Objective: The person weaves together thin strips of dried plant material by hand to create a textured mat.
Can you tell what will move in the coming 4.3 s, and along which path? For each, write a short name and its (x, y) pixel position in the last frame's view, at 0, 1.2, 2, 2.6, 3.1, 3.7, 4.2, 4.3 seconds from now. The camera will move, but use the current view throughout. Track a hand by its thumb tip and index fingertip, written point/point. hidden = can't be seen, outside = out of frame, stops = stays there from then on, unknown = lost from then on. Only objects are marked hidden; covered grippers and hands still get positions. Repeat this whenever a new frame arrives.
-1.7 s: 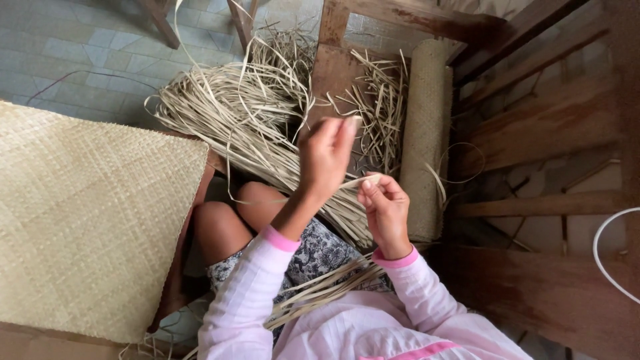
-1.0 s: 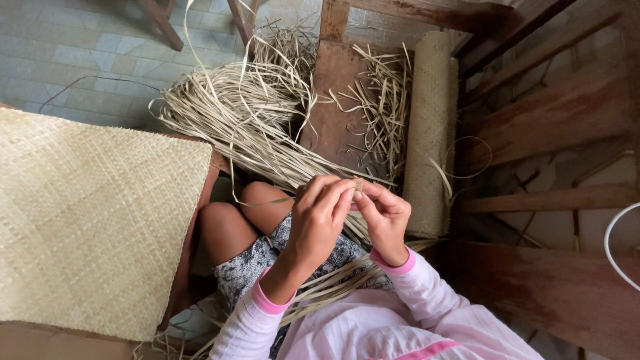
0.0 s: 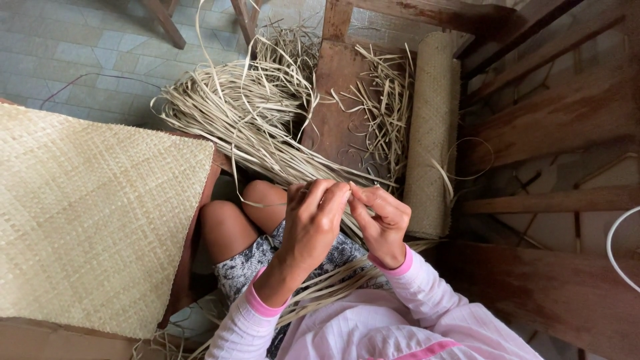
left hand: (346, 193)/(352, 190) (347, 192)/(351, 188) (347, 191)/(352, 190) (347, 190)/(351, 188) (343, 191)/(346, 191) (328, 190)/(328, 185) (359, 139)/(351, 151) (378, 140)/(385, 122)
right hand: (348, 196)/(348, 190) (349, 195)/(351, 188) (350, 197)/(352, 192) (351, 196)/(353, 191) (354, 191)/(355, 184) (369, 181)/(366, 179) (380, 179)/(384, 180) (384, 179)/(389, 181)

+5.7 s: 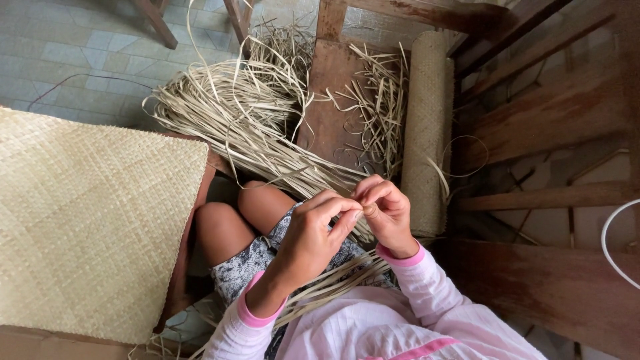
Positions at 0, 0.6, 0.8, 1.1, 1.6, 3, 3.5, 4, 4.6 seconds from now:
left hand: (357, 210)/(361, 207) (355, 210)/(358, 207) (354, 210)/(357, 208) (354, 210)/(358, 209) (353, 210)/(356, 208) (349, 201)/(352, 199) (348, 198)/(350, 197) stops
right hand: (365, 205)/(365, 204) (362, 207)/(361, 205) (360, 207)/(360, 206) (361, 206)/(361, 206) (363, 207)/(362, 206) (357, 197)/(352, 196) (353, 200)/(349, 196) (357, 197)/(352, 196) (355, 196)/(350, 195)

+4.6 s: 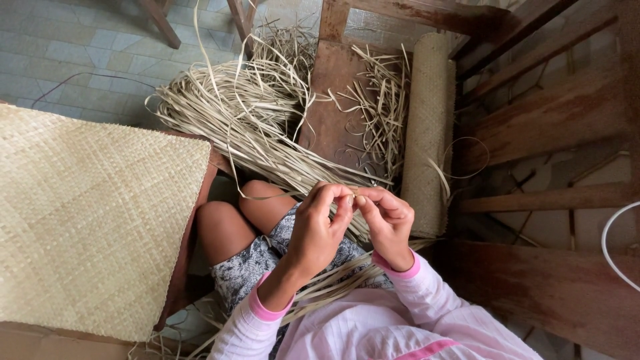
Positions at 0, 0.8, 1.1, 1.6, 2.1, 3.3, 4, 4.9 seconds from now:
long dried leaf strip: (247, 197) (248, 196) (248, 196) (249, 190) (296, 162) (245, 149) stops
left hand: (346, 198)/(348, 198) (349, 201)/(352, 202) (350, 203)/(353, 204) (335, 209)/(338, 207) (256, 162)/(254, 153) (366, 193)/(374, 189) (365, 193)/(373, 189) (362, 193)/(368, 194)
right hand: (357, 196)/(352, 195) (354, 200)/(353, 200) (357, 198)/(354, 195) (386, 178)/(381, 184) (410, 168)/(406, 170) (372, 188)/(375, 189) (368, 187)/(373, 188) (367, 190)/(371, 192)

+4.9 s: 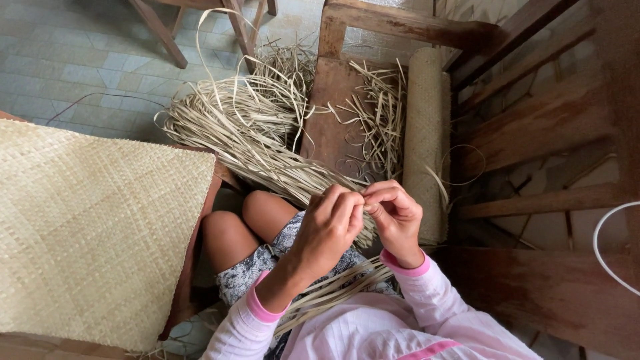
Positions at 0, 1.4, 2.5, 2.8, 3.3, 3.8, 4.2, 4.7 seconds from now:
long dried leaf strip: (250, 162) (353, 187) (421, 241) (325, 260) (326, 245) (349, 235) (354, 220) (365, 181)
large bundle of dried leaf strips: (259, 153) (259, 153) (258, 154) (252, 155) (217, 165) (218, 161) (222, 159) (239, 166)
left hand: (358, 205)/(363, 205) (216, 151)/(218, 140) (241, 127)/(240, 118) (225, 102)/(242, 99) (236, 94)/(233, 93) (303, 157)/(302, 149) (294, 164)/(289, 164) (250, 152)/(242, 124)
right hand: (362, 202)/(366, 203) (503, 177)/(513, 172) (440, 212)/(424, 206) (349, 193)/(352, 196) (353, 183)/(343, 184) (346, 168)/(314, 186) (342, 227)/(338, 244) (370, 185)/(354, 191)

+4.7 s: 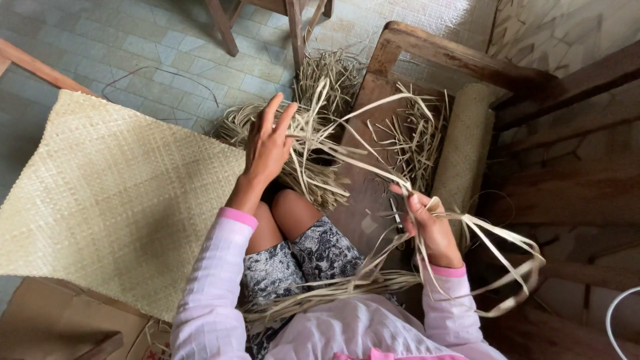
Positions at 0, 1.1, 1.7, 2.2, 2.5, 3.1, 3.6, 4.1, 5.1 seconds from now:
long dried leaf strip: (405, 187) (426, 182) (430, 179) (416, 199) (437, 188) (429, 147) (377, 207) (266, 235) (284, 236)
left hand: (292, 136)/(292, 107) (329, 194)/(327, 195) (83, 151)/(96, 144) (241, 66)/(250, 73) (343, 149)/(320, 121) (257, 52)/(245, 43) unknown
right hand: (411, 192)/(391, 195) (415, 168)/(401, 170) (490, 181)/(481, 170) (423, 211)/(407, 205) (445, 204)/(430, 209) (502, 200)/(489, 213) (446, 183)/(409, 192) (405, 187)/(409, 137) (454, 170)/(448, 155)

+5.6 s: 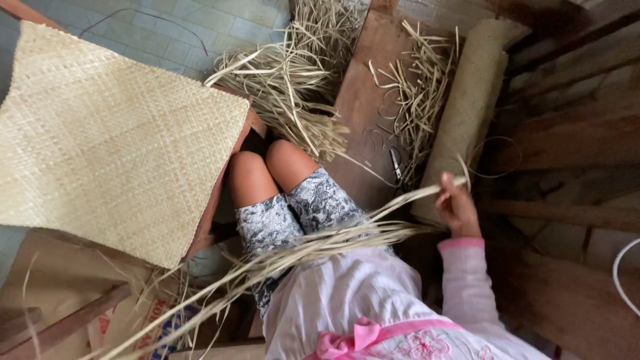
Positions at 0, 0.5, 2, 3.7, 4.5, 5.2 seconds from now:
long dried leaf strip: (300, 250) (319, 251) hidden hidden hidden hidden
long dried leaf strip: hidden hidden (342, 120) (424, 116) (296, 113) (232, 90)
right hand: (448, 179)/(444, 179) (435, 224)/(452, 215) (356, 133)/(355, 129) (523, 139)/(535, 142) (475, 89)/(469, 95) (373, 109)/(385, 100)

